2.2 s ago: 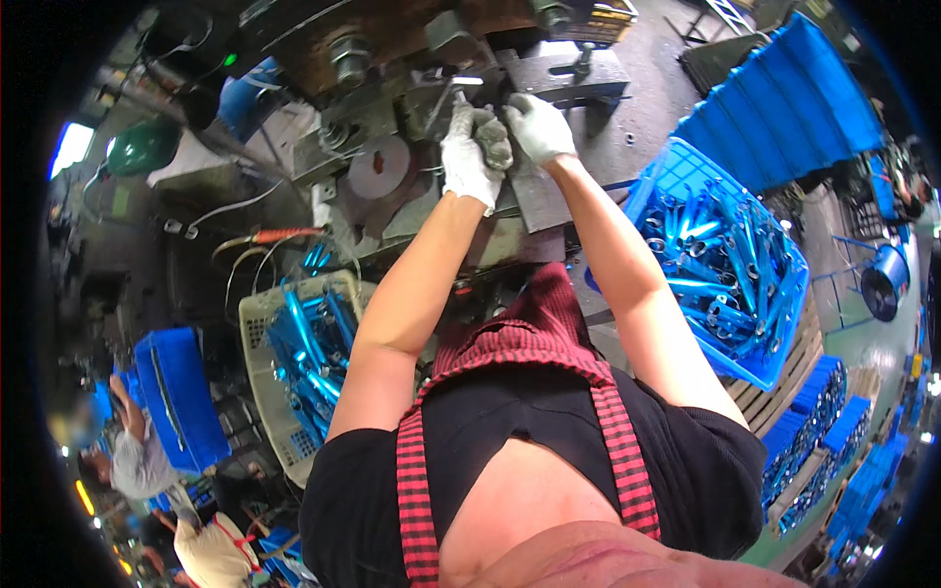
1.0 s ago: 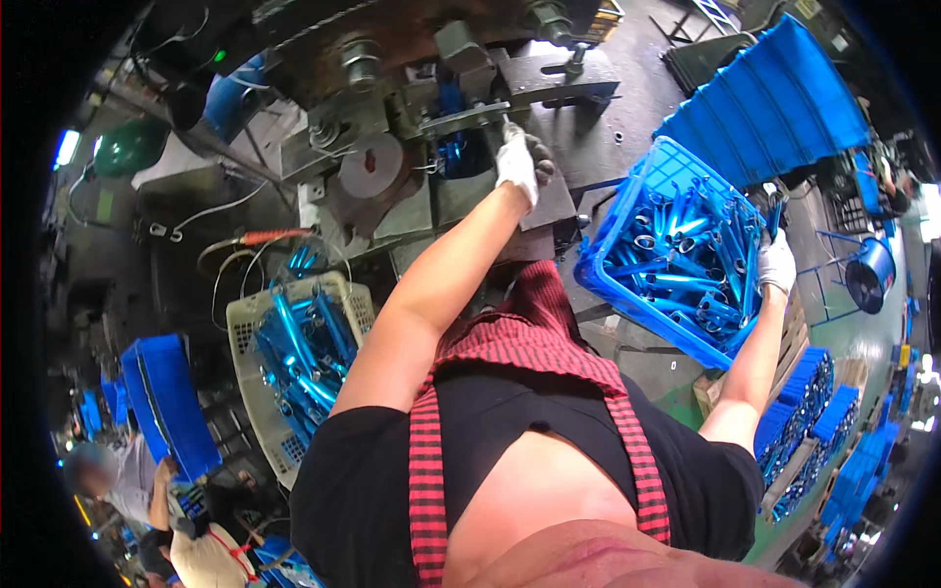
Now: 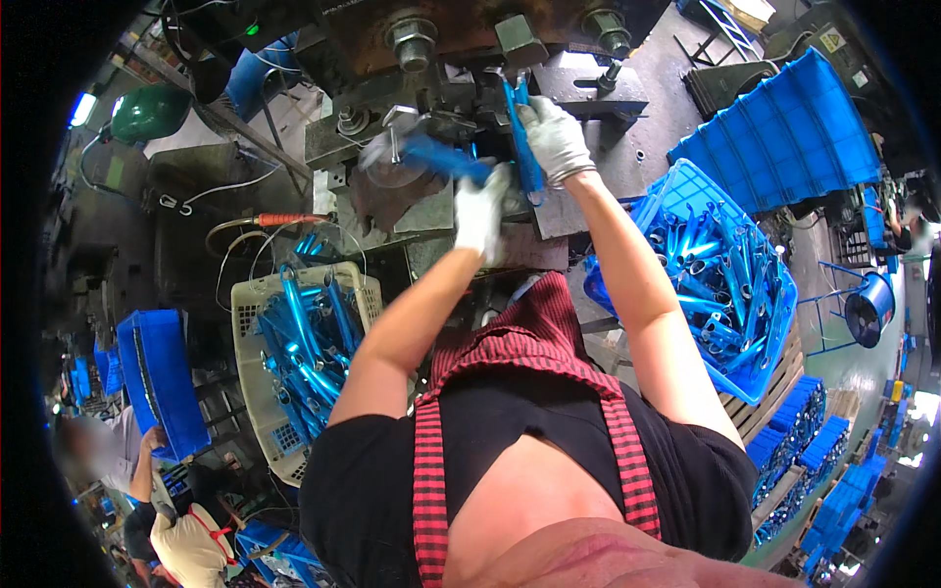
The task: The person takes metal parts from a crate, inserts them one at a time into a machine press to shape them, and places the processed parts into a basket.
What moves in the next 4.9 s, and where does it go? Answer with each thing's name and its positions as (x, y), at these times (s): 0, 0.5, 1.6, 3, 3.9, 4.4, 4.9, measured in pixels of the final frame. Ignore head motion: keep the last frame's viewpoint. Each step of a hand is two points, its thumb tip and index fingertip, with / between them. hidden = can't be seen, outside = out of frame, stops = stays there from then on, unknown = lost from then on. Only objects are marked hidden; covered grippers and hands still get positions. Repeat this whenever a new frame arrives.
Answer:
metal clamp lever with handle: (400, 118) (404, 116) (498, 119) (397, 118) (397, 118) (396, 119) (454, 92)
blue forked metal tube: (523, 135) (484, 127) (481, 131) hidden hidden hidden hidden
blue forked metal tube: hidden hidden hidden (489, 177) (500, 126) (492, 130) (489, 124)
left hand: (496, 169)/(488, 167) (392, 149)/(412, 153) (533, 138)/(551, 148) (389, 204)/(386, 201) (505, 164)/(494, 156) (382, 149)/(406, 155) (447, 110)/(464, 125)
right hand: (523, 106)/(528, 104) (484, 104)/(494, 106) (755, 293)/(758, 297) (484, 121)/(486, 122) (493, 105)/(497, 104) (486, 101)/(491, 106) (478, 108)/(484, 113)

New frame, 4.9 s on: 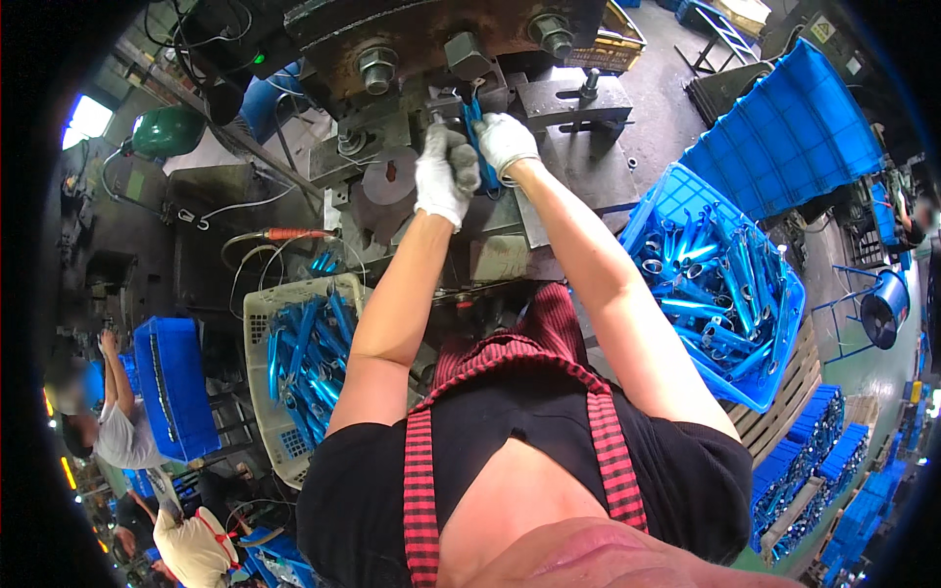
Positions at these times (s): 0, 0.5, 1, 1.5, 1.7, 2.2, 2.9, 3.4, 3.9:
metal clamp lever with handle: (441, 109) (506, 107) (507, 129) (499, 134) (459, 124) (406, 132) (406, 132) (402, 131) (499, 131)
blue forked metal tube: hidden hidden hidden (749, 232) (643, 202) (528, 150) (482, 141) (481, 132) (478, 142)
left hand: (437, 125)/(453, 139) (510, 122)/(522, 140) (525, 148)/(536, 154) (527, 145)/(544, 158) (485, 129)/(512, 142) (509, 166)/(500, 163) (426, 201)/(360, 178) (392, 153)/(402, 176) (521, 143)/(537, 155)
right hand: (472, 124)/(480, 129) (543, 147)/(547, 144) (785, 322)/(784, 325) (737, 225)/(728, 237) (641, 189)/(649, 182) (526, 127)/(532, 129) (483, 118)/(492, 124) (485, 118)/(494, 125) (729, 232)/(729, 234)

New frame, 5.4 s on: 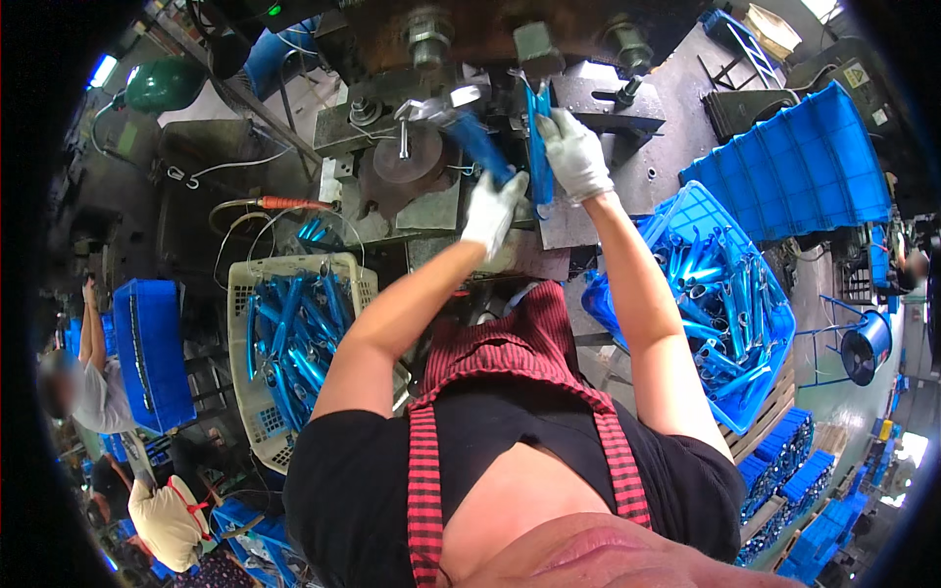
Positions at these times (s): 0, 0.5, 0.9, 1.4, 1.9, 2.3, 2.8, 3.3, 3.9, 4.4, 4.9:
metal clamp lever with handle: (413, 112) (411, 109) (524, 93) (523, 124) (529, 121) (508, 86) (418, 108) (418, 108) (503, 91) (532, 123) (534, 122)
blue forked metal tube: (540, 141) (502, 134) (512, 137) (525, 141) (525, 141) (513, 127) (504, 116) hidden hidden hidden hidden
blue forked metal tube: hidden hidden hidden hidden hidden hidden (709, 233) (516, 139) (520, 141) stops
left hand: (520, 177)/(511, 176) (398, 137)/(421, 146) (536, 116)/(541, 142) (549, 148)/(566, 161) (551, 144)/(565, 161) (517, 123)/(541, 141) (522, 148)/(505, 147) (394, 158)/(417, 157) (514, 115)/(523, 129) (554, 144)/(568, 160) (552, 142)/(570, 159)
right hand: (547, 121)/(551, 121) (507, 106)/(515, 110) (530, 117)/(536, 118) (729, 288)/(727, 292) (728, 321)/(741, 311) (720, 324)/(740, 315) (697, 240)/(706, 225) (519, 101)/(528, 105) (521, 109)/(526, 115) (685, 292)/(679, 304) (635, 288)/(644, 278)

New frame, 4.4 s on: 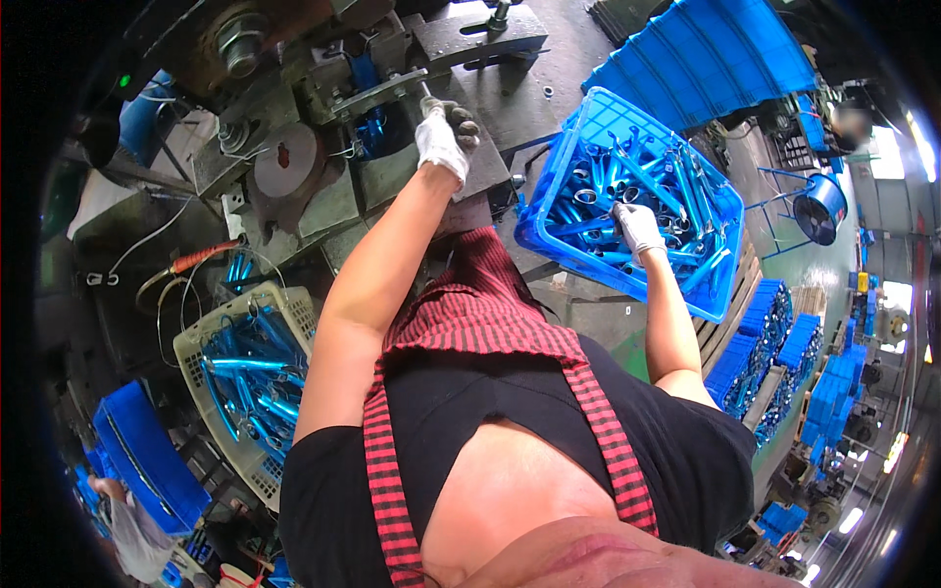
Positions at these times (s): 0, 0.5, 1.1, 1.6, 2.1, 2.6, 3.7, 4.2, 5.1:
metal clamp lever with handle: (401, 84) (403, 82) (276, 117) (276, 117) (300, 88) (394, 87) (278, 112) (278, 112) (392, 85)
blue forked metal tube: (368, 97) (368, 97) (358, 99) (261, 275) hidden hidden hidden hidden hidden
blue forked metal tube: hidden hidden (563, 134) (385, 106) (377, 98) (362, 103) (370, 92) (230, 348) hidden
blue forked metal tube: hidden hidden hidden hidden hidden hidden (461, 117) (382, 104) (372, 103)
left hand: (430, 96)/(450, 107) (428, 95)/(451, 105) (384, 129)/(385, 130) (323, 200)/(326, 188) (306, 111)/(325, 123) (429, 97)/(443, 106) (396, 119)/(384, 122) (260, 216)/(279, 194) (419, 102)/(439, 108)
right hand: (616, 200)/(614, 213) (564, 211)/(570, 198) (541, 124)/(561, 133) (374, 70)/(381, 68) (370, 72)/(384, 78) (595, 128)/(601, 128) (464, 96)/(469, 90) (373, 73)/(384, 68) (638, 114)/(642, 109)

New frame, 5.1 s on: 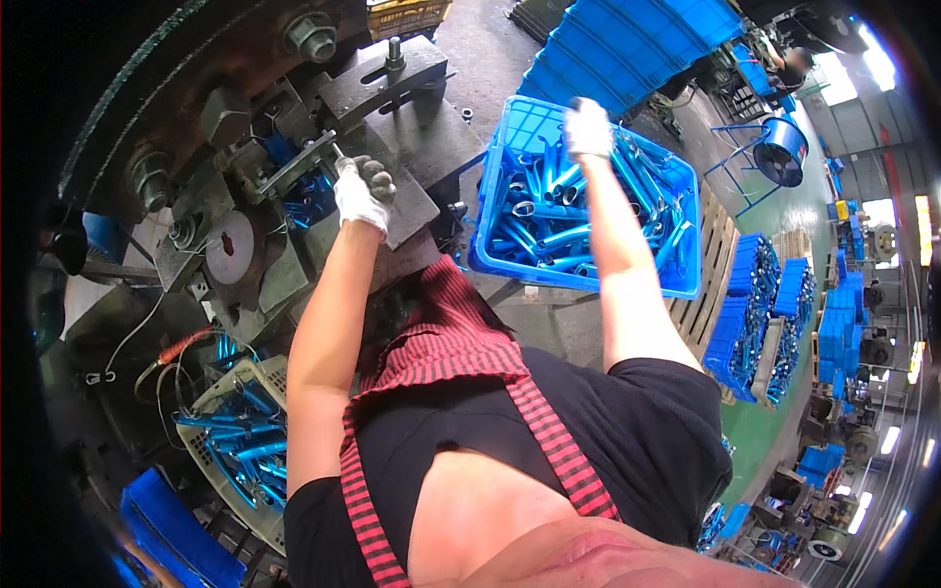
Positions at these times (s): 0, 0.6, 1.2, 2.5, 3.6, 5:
metal clamp lever with handle: (313, 150) (316, 146) (219, 212) (226, 180) (315, 153) (211, 211)
blue forked metal tube: hidden hidden (617, 96) (303, 169) (289, 178) hidden
blue forked metal tube: hidden hidden hidden hidden (610, 164) (302, 175)
left hand: (339, 161)/(357, 163) (346, 153)/(368, 157) (321, 201)/(324, 205) (225, 208)/(245, 219) (351, 159)/(361, 165) (216, 264)/(238, 249)
right hand: (556, 110)/(560, 104) (668, 166)/(662, 156) (603, 95)/(603, 85) (285, 145)/(300, 148) (615, 191)/(618, 188) (287, 149)/(301, 150)

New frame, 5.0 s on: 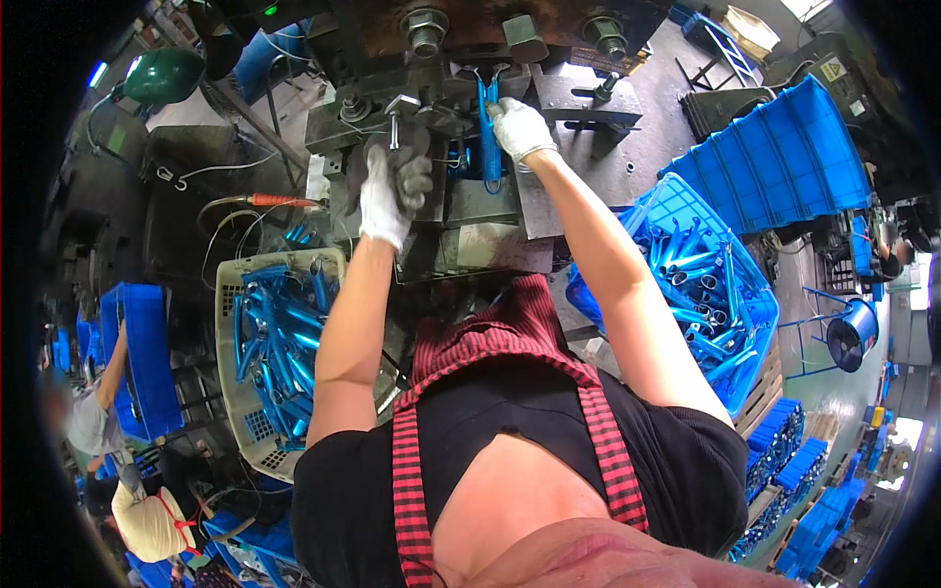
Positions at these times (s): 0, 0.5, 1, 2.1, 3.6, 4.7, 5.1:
metal clamp lever with handle: (403, 104) (512, 93) (512, 120) (410, 101) (496, 123) (404, 106) (404, 106)
blue forked metal tube: hidden hidden hidden (522, 139) (474, 127) (480, 114) (305, 271)
blue forked metal tube: hidden hidden hidden hidden hidden (553, 165) (498, 133)
left hand: (378, 149)/(405, 151) (513, 110)/(518, 138) (532, 143)/(544, 156) (499, 165)/(493, 168) (536, 136)/(548, 150) (492, 145)/(476, 143) (369, 191)/(383, 183)
right hand: (490, 103)/(498, 112) (542, 119)/(545, 119) (732, 283)/(734, 284) (525, 107)/(528, 109) (734, 269)/(734, 273) (554, 143)/(556, 141) (498, 101)/(506, 109)

